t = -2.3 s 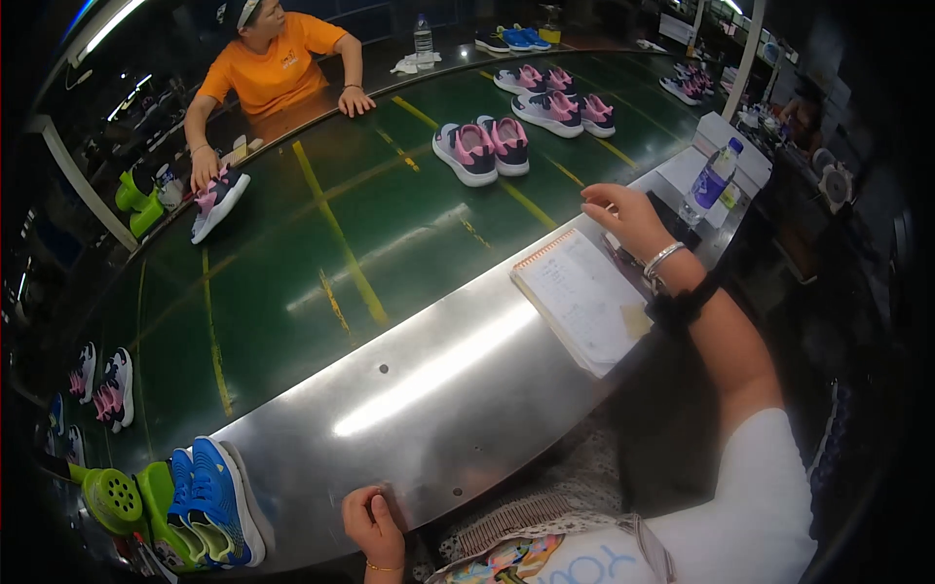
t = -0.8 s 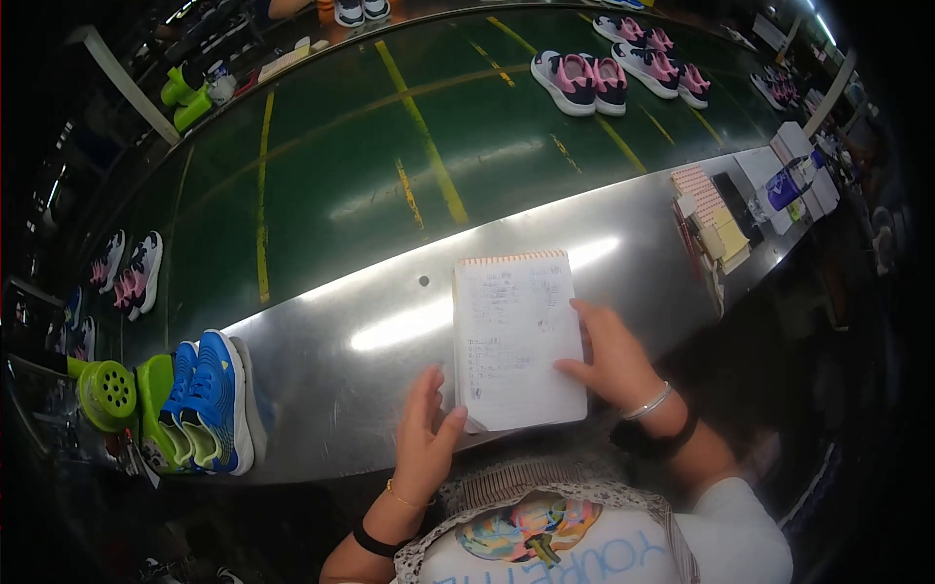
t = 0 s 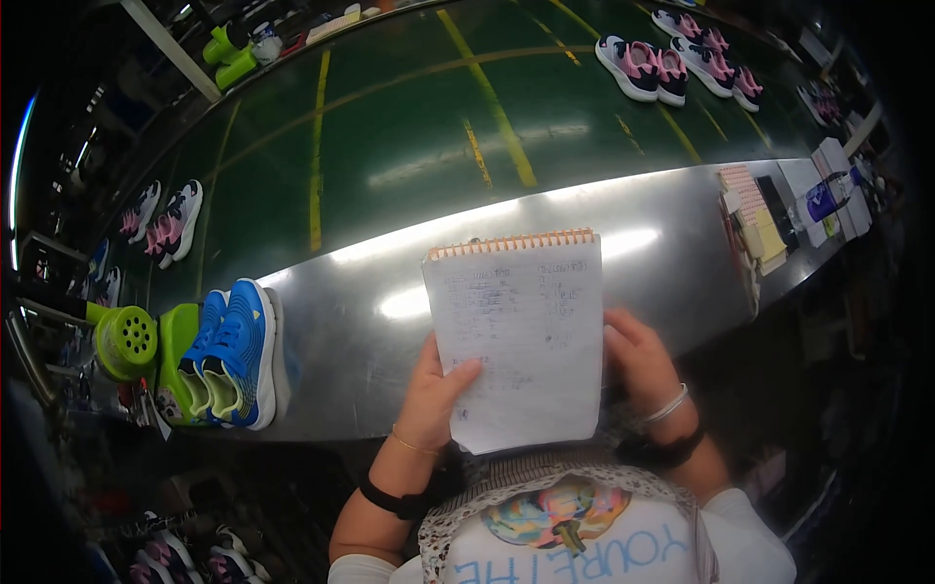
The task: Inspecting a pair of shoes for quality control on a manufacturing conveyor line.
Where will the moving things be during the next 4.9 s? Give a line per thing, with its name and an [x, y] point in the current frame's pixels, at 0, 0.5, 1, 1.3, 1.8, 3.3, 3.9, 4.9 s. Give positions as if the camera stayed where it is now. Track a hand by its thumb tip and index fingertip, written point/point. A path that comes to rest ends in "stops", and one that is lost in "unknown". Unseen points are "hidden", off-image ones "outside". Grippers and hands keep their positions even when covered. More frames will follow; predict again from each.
white spiral notebook: [519, 343] [515, 361] [499, 357] [499, 359] [504, 362] [498, 364] stops
left hand: [481, 363]/[465, 322] [467, 374]/[465, 335] [465, 363]/[465, 337] [463, 360]/[468, 339] [461, 359]/[466, 339] [452, 365]/[455, 344] stops
right hand: [599, 335]/[584, 320] [603, 354]/[600, 356] [563, 419]/[558, 411] [561, 422]/[555, 384] [563, 409]/[561, 401] [562, 415]/[552, 408] [558, 413]/[547, 413] [547, 422]/[543, 409]

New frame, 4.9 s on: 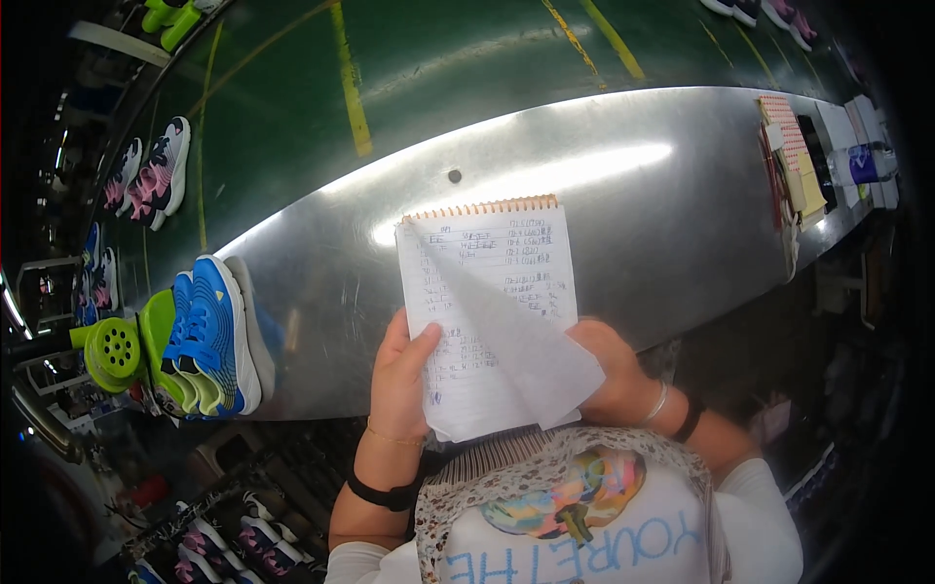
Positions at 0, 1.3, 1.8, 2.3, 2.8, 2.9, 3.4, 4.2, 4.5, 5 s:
left hand: [434, 327]/[441, 298] [408, 316]/[442, 291] [424, 324]/[441, 291] [418, 318]/[441, 289] [417, 315]/[442, 289] [417, 314]/[442, 289] [412, 310]/[442, 290] [405, 305]/[443, 290] stops
right hand: [549, 392]/[545, 378] [539, 385]/[506, 398] stops

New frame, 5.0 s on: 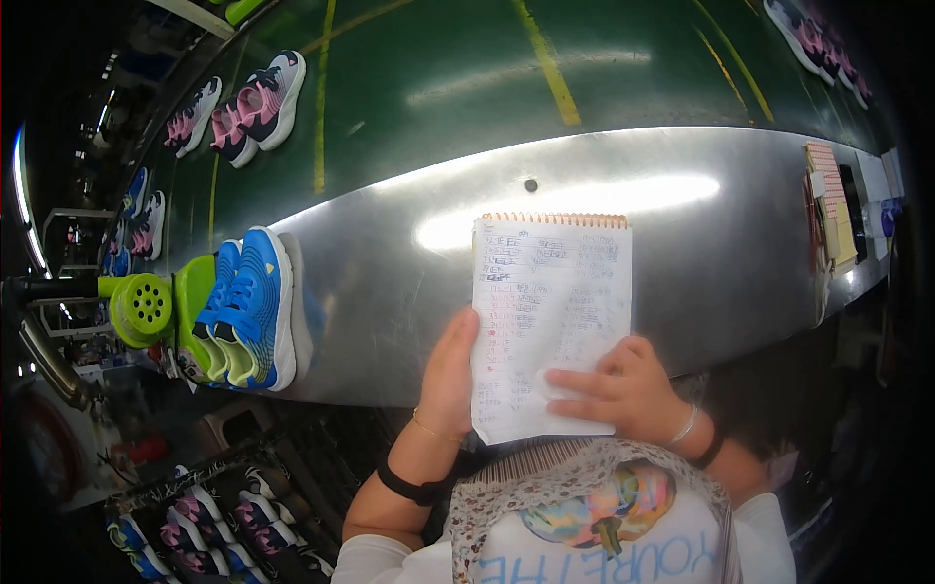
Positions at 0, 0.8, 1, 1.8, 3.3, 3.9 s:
white spiral notebook: [552, 326] [547, 317] [545, 316] [541, 308] [535, 300] [533, 296]
left hand: [467, 310]/[504, 301] [470, 306]/[504, 293] [469, 303]/[502, 291] [464, 298]/[497, 286] [460, 290]/[494, 279] [460, 288]/[491, 277]

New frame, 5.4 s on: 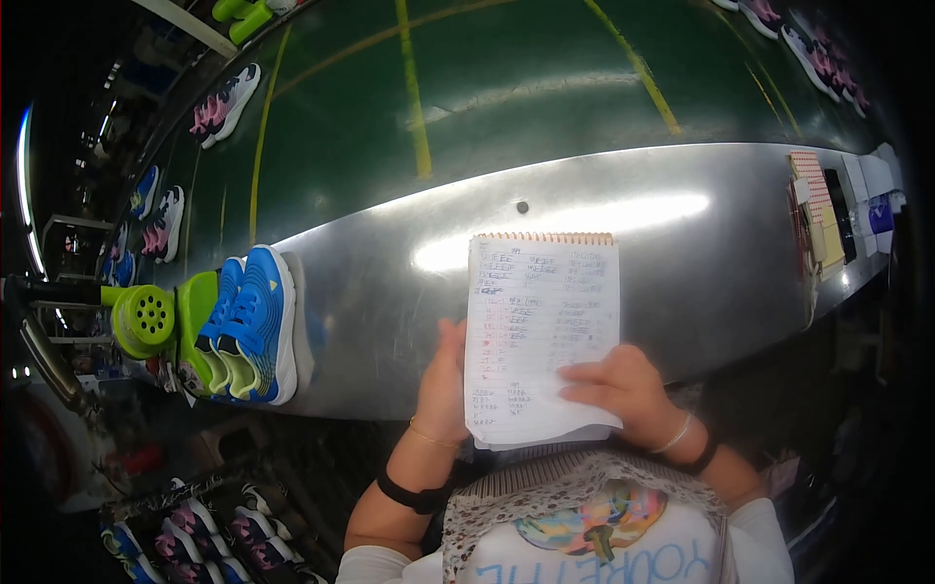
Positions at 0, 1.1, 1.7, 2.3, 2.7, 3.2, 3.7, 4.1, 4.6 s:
white spiral notebook: [544, 337] [576, 400] [611, 301] [758, 227] stops
pale yellow eraser block: [817, 245] [817, 245] [817, 245] [817, 245] [810, 240] [760, 303] stops
left hand: [451, 321]/[503, 313] [519, 422]/[496, 327] [561, 374]/[536, 292] [521, 368]/[526, 341] [519, 366]/[521, 345] [522, 364]/[527, 348] [491, 335]/[491, 315] [497, 339]/[501, 318] [444, 354]/[451, 335]
right hand: [587, 405]/[568, 394] [620, 401]/[604, 323] [676, 359]/[671, 300] [785, 263]/[795, 247] [807, 257]/[819, 238] [749, 329]/[761, 305] [622, 355]/[628, 343] [618, 348]/[625, 351] [629, 338]/[634, 336]

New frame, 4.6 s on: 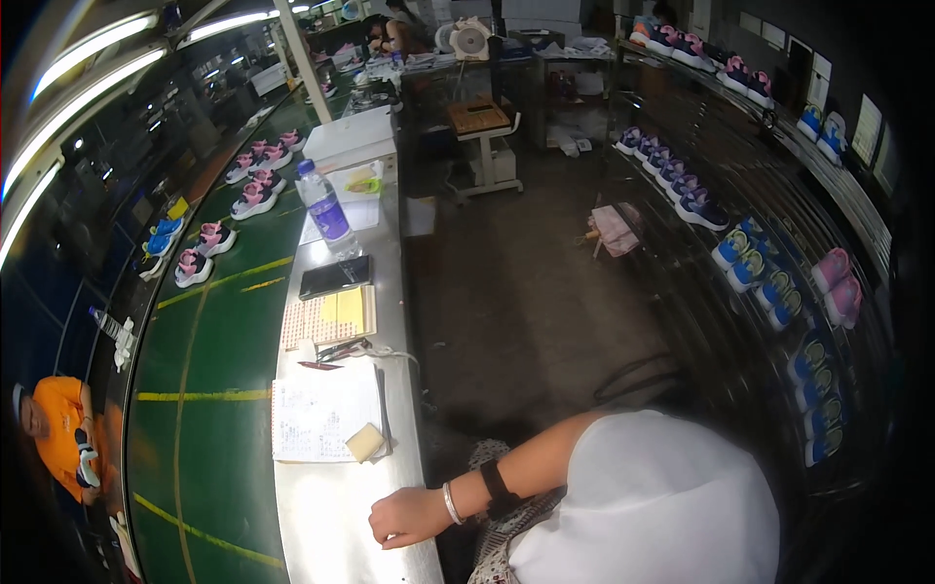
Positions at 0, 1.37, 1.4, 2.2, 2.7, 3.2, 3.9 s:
right hand: [390, 547]/[392, 540] [389, 491]/[396, 486] [389, 492]/[397, 487] [384, 513]/[391, 505] [399, 533]/[375, 518] [385, 518]/[372, 508] [400, 520]/[382, 525]

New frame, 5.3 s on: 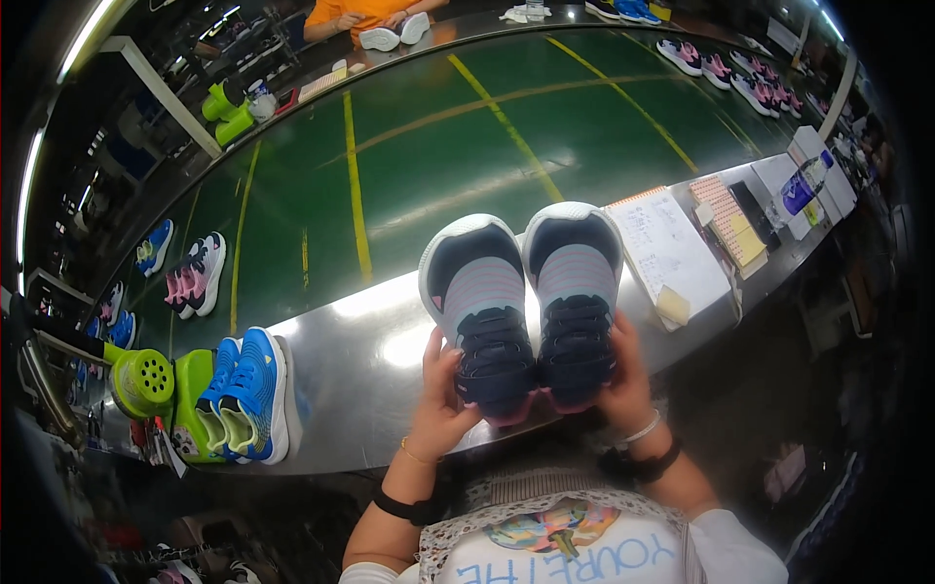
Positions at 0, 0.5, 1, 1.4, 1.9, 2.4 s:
navy, pink and white sneaker: [482, 314] [477, 317] [466, 354] [464, 324] [469, 348] [470, 350]
navy, pink and white sneaker: [574, 304] [578, 308] [591, 343] [568, 312] [565, 329] [564, 331]
left hand: [488, 402]/[459, 347] [484, 401]/[453, 343] [441, 364]/[447, 337] [466, 391]/[457, 340] [428, 347]/[433, 329] [440, 372]/[437, 336]
right hand: [579, 384]/[602, 322] [582, 386]/[604, 334] [603, 371]/[600, 348] [595, 379]/[594, 333] [608, 323]/[599, 300] [602, 347]/[593, 308]

